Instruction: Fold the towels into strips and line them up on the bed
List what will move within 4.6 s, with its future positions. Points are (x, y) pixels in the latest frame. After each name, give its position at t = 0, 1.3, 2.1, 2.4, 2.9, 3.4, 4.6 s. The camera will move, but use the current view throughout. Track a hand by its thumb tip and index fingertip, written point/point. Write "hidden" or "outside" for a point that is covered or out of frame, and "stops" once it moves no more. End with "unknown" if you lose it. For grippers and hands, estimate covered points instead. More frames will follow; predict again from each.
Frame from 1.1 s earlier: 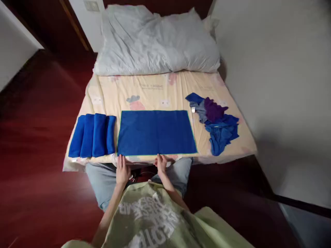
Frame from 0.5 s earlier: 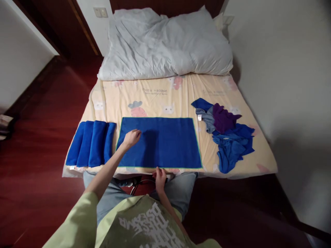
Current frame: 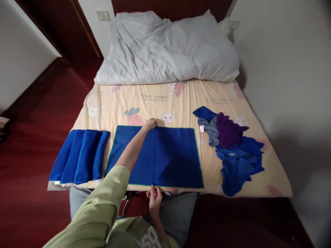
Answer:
blue towel with green trim: (155, 156) (159, 157) (143, 141) (122, 146) (124, 153) (126, 175) (152, 143)
left hand: (157, 125)/(156, 124) (155, 111)/(154, 113) (60, 79)/(65, 82) outside/(17, 74) (9, 108)/(18, 97) outside/(10, 121) (113, 162)/(115, 160)
right hand: (152, 186)/(150, 191) (168, 196)/(166, 198) (262, 136)/(244, 130) (258, 122)/(239, 117) (254, 126)/(242, 126) (267, 166)/(257, 161) (191, 161)/(192, 160)

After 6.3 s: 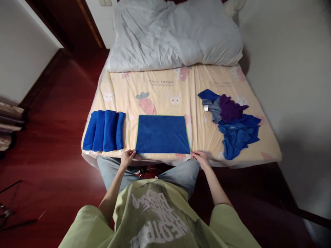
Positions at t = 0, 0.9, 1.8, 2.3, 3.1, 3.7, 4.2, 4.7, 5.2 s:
left hand: (136, 151)/(135, 153) (151, 133)/(149, 126) (141, 121)/(144, 120) (144, 123)/(144, 124) (138, 151)/(136, 150) (138, 150)/(137, 151) (139, 156)/(137, 154) (135, 139)/(137, 140) (140, 119)/(142, 120)
right hand: (190, 153)/(191, 153) (172, 130)/(174, 123) (182, 120)/(183, 116) (181, 119)/(183, 118) (189, 149)/(190, 148) (190, 151)/(190, 150) (190, 156)/(190, 154) (192, 135)/(190, 133) (182, 119)/(180, 120)

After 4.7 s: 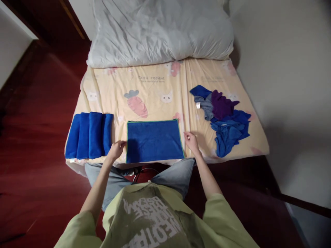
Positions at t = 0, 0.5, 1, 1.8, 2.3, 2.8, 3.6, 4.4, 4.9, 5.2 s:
left hand: (125, 144)/(127, 144) (130, 121)/(132, 121) (130, 117)/(131, 118) (130, 119)/(130, 120) (130, 118)/(130, 119) (142, 126)/(143, 119) (140, 143)/(138, 133) (142, 155)/(142, 145) (127, 163)/(134, 156) (126, 163)/(134, 156)
right hand: (185, 135)/(182, 133) (174, 119)/(171, 120) (174, 117)/(173, 118) (175, 118)/(174, 118) (176, 117)/(174, 117) (161, 125)/(159, 119) (171, 134)/(174, 125) (170, 149)/(170, 139) (183, 160)/(176, 154) (184, 157)/(176, 154)

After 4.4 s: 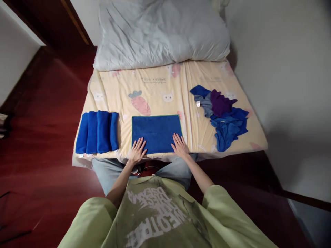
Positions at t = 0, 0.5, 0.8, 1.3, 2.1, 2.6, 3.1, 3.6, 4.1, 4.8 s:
left hand: (146, 150)/(146, 141) (132, 158)/(139, 151) (132, 158)/(139, 152) (132, 157)/(138, 152) (131, 158)/(138, 153) (132, 155)/(136, 152) (131, 146)/(131, 144) (130, 140)/(131, 140) stops
right hand: (172, 144)/(173, 135) (185, 154)/(179, 148) (186, 152)/(179, 149) (186, 152)/(179, 150) (186, 151)/(179, 150) (186, 149)/(180, 148) (183, 142)/(183, 141) (182, 137)/(183, 137) stops

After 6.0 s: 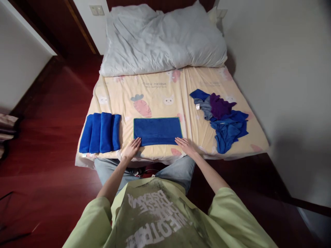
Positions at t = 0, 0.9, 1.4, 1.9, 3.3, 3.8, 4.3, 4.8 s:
blue towel with green trim: (158, 132) (158, 132) (155, 139) (155, 138) (156, 135) stops
left hand: (136, 147)/(142, 141) (132, 151)/(138, 145) (128, 155)/(134, 149) (129, 151)/(132, 147) (130, 140)/(131, 141) stops
right hand: (182, 144)/(175, 140) (184, 149)/(176, 144) (184, 151)/(178, 147) (183, 147)/(180, 145) (181, 138)/(180, 140) (181, 137)/(181, 138) stops

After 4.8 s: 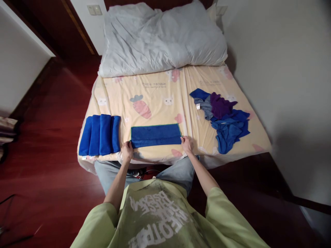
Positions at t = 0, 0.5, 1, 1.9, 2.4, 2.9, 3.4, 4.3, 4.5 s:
blue towel with green trim: (156, 136) (156, 136) (156, 136) (155, 139) (155, 139) (155, 140) stops
left hand: (130, 142)/(131, 142) (134, 148)/(138, 143) (131, 148)/(137, 142) (130, 148)/(131, 146) (130, 146)/(130, 146) (130, 145)/(130, 148) (131, 145)/(131, 143) (130, 152)/(135, 146) (130, 149)/(133, 144)
right hand: (182, 137)/(182, 138) (180, 145)/(174, 139) (182, 144)/(175, 140) (181, 145)/(178, 142) (180, 140)/(182, 143) (178, 138)/(181, 141) (179, 141)/(177, 138) (182, 147)/(175, 142) (180, 145)/(176, 140)

